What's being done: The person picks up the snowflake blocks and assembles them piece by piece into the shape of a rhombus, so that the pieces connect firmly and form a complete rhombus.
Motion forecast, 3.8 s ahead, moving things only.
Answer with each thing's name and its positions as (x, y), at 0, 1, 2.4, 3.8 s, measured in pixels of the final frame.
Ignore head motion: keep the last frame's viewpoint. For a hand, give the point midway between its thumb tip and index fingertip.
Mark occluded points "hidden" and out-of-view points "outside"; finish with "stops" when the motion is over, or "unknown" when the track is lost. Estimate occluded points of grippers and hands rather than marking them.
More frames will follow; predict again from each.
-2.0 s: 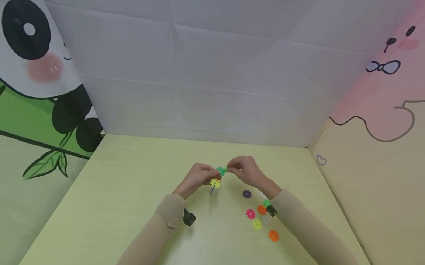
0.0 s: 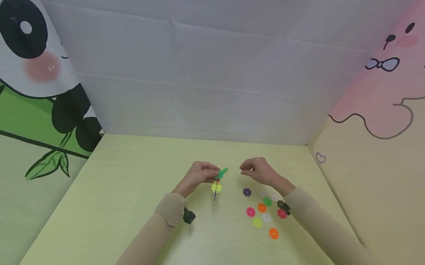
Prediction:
white snowflake block: (263, 194) (263, 194) (258, 183) (230, 170)
right hand: (234, 171) (254, 191) (253, 180) (224, 166)

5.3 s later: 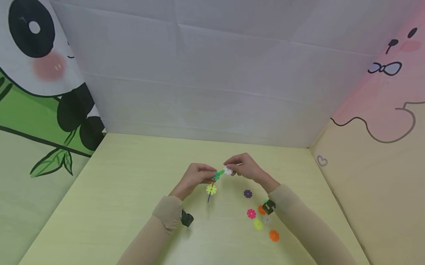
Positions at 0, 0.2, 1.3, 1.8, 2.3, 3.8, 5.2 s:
right hand: (220, 166) (220, 166) (218, 166) (217, 166) (214, 167) (243, 185) (240, 187)

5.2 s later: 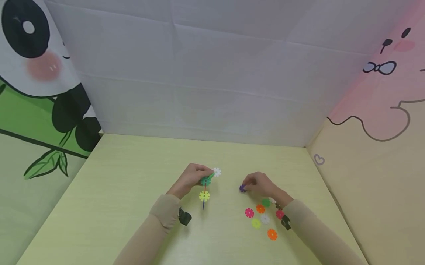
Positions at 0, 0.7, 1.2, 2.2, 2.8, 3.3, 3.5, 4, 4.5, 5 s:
purple snowflake block: (242, 188) (233, 174) (226, 169) (223, 170) stops
right hand: (238, 187) (229, 173) (222, 168) (218, 169) (217, 168) (216, 167) (216, 167) (214, 168) (215, 167) (229, 166)

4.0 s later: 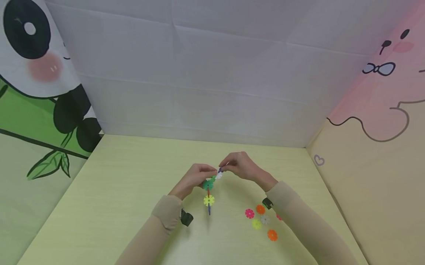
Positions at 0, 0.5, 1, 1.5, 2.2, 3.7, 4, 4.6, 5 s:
brown snowflake block: (280, 206) (280, 206) (280, 206) (280, 206) (280, 206) (279, 203) (281, 203) (277, 188) (254, 172)
right hand: (215, 168) (216, 167) (230, 166) (247, 175) (264, 195) (273, 204) (275, 204) (272, 185) (249, 170)

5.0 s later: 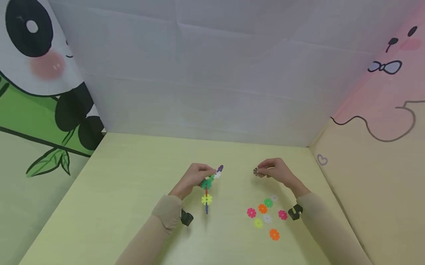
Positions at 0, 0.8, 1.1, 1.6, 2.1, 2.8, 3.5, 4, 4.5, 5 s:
brown snowflake block: (256, 172) (235, 164) (231, 165) (227, 166) (227, 168) (226, 167) stops
right hand: (252, 169) (230, 162) (226, 162) (222, 163) (222, 164) (220, 164) (219, 164) (218, 164) (216, 163) (225, 162)

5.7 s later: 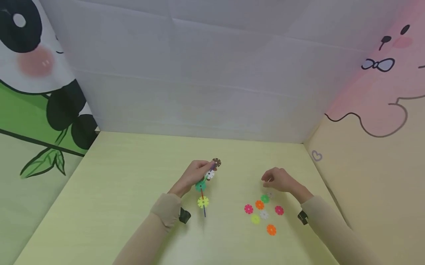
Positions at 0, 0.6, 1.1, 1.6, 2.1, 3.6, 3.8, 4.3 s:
white snowflake block: (271, 194) (271, 194) (271, 194) (270, 191) (252, 174) (220, 169) stops
right hand: (257, 182) (263, 194) (264, 194) (264, 188) (247, 172) (216, 170) stops

